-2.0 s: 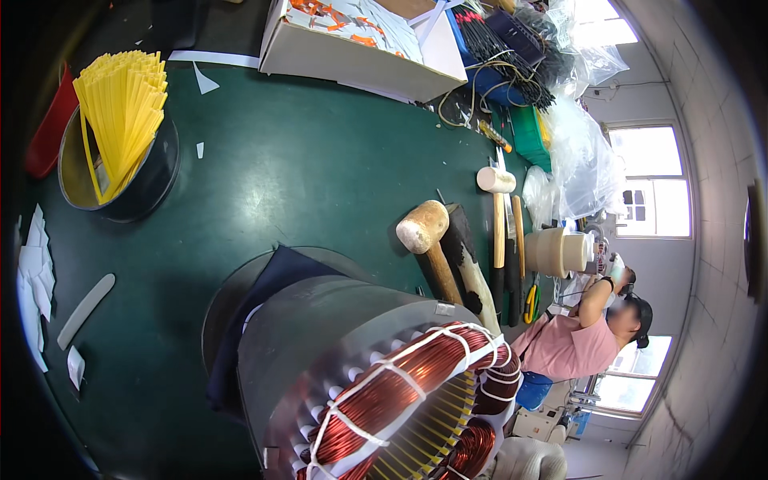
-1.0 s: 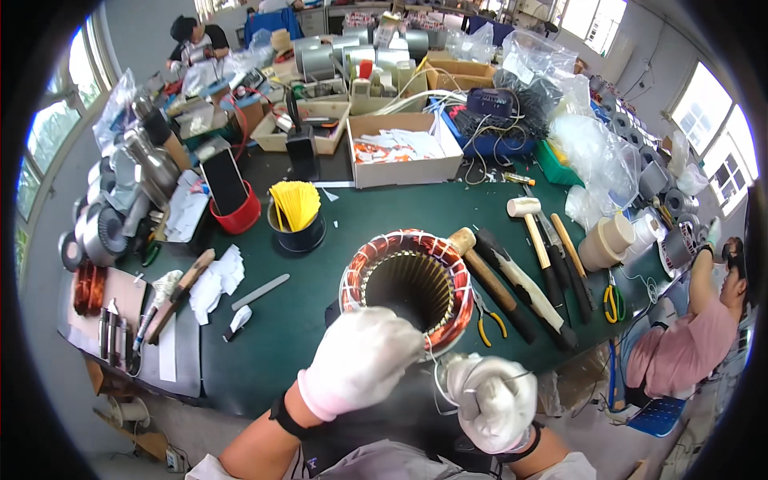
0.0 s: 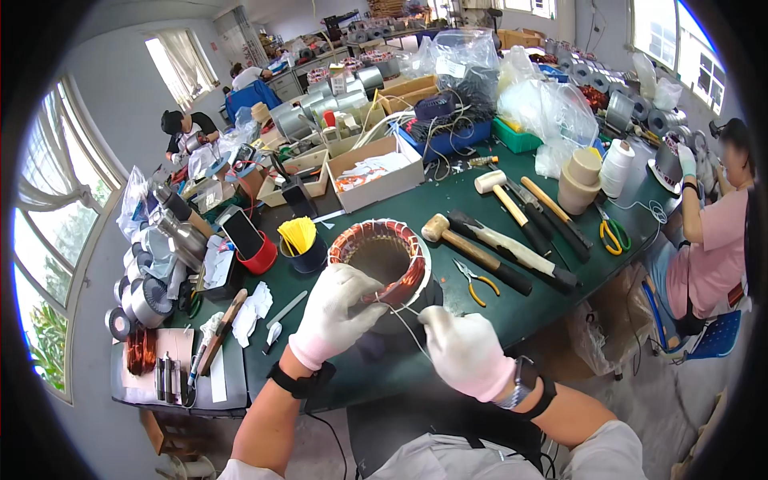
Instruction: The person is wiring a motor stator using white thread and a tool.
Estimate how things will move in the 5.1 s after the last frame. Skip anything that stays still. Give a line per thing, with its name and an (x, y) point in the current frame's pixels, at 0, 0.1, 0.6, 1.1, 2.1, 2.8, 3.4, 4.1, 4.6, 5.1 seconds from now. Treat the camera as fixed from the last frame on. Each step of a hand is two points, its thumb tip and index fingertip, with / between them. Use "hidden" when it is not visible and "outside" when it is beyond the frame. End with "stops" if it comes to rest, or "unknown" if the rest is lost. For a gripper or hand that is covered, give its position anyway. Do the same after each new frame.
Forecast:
white lacing thread: (410, 326) (404, 318) (431, 364) (422, 344) (455, 328) (407, 336) (408, 348) (415, 330) (416, 327) (418, 341)
thin metal lacing needle: (393, 320) (392, 311) (388, 266) (413, 308) hidden hidden (439, 324) (385, 287) (393, 270) (425, 309)
left hand: (379, 310)/(378, 291) (379, 307)/(378, 289) (381, 295)/(368, 230) (386, 306)/(383, 282) (391, 307)/(398, 271) (396, 313)/(402, 283) (380, 311)/(382, 285) (372, 304)/(381, 272) (382, 308)/(374, 245) (397, 308)/(397, 274)
right hand: (426, 329)/(424, 319) (416, 329)/(413, 317) (403, 312)/(405, 257) (428, 327)/(420, 307) (500, 338)/(493, 329) (430, 318)/(417, 332) (429, 401)/(426, 380) (404, 329)/(408, 309) (417, 290)/(413, 290) (442, 341)/(434, 324)

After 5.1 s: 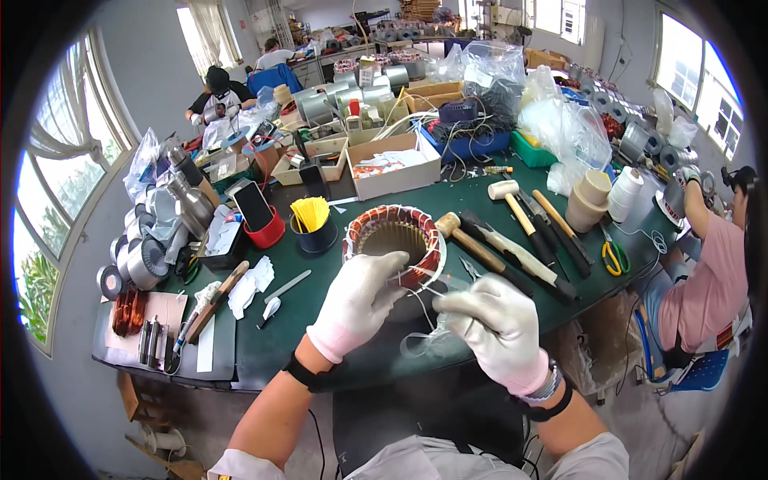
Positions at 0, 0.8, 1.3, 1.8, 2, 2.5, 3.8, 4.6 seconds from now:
white lacing thread: (422, 322) (485, 310) (491, 320) (483, 335) (473, 335) (439, 339) (480, 327) (438, 325)
thin metal lacing needle: (432, 290) (542, 340) (578, 355) (574, 364) hidden hidden hidden hidden
left hand: (399, 294)/(404, 259) (394, 287)/(402, 257) (388, 290)/(396, 259) (389, 288)/(397, 257) (395, 291)/(402, 259) (405, 291)/(405, 264) (401, 292)/(406, 261) (392, 307)/(403, 276)
right hand: (446, 325)/(440, 306) (603, 324)/(583, 309) (606, 334)/(596, 321) (593, 345)/(574, 328) (582, 394)/(555, 359) (592, 465)/(556, 464) (535, 362)/(533, 362) (451, 346)/(439, 331)

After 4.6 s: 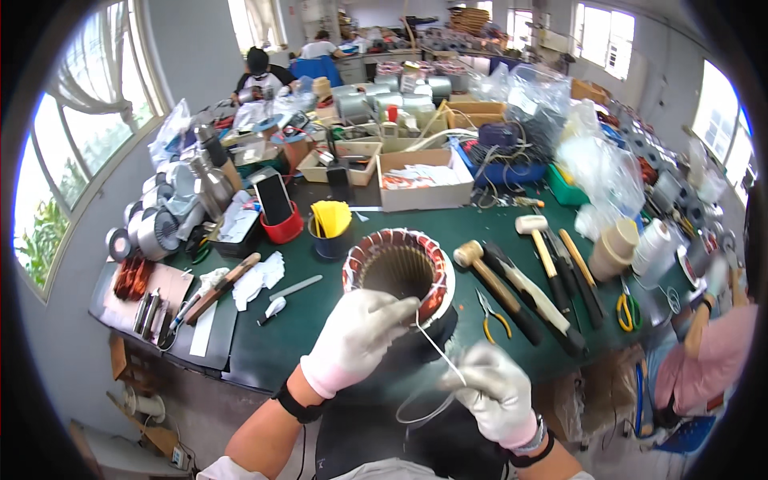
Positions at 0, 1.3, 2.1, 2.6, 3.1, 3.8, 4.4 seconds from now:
motor stator with copper windings: (397, 280) (404, 283) (415, 279) (399, 279) (398, 279) (405, 280) (404, 282)
white lacing thread: (442, 366) (426, 370) (422, 379) (417, 343) (463, 372) (426, 379) (426, 354)
thin metal lacing needle: hidden (462, 333) (417, 277) (429, 339) hidden hidden hidden
left hand: (397, 334)/(414, 305) (383, 323)/(389, 299) (395, 316)/(407, 245) (398, 325)/(411, 275) (400, 325)/(419, 287) (411, 331)/(433, 303) (415, 336)/(428, 303)
right hand: (450, 389)/(441, 371) (472, 362)/(477, 333) (426, 330)/(446, 291) (445, 350)/(437, 342) (588, 415)/(564, 412) (451, 366)/(435, 356) (449, 339)/(434, 350)

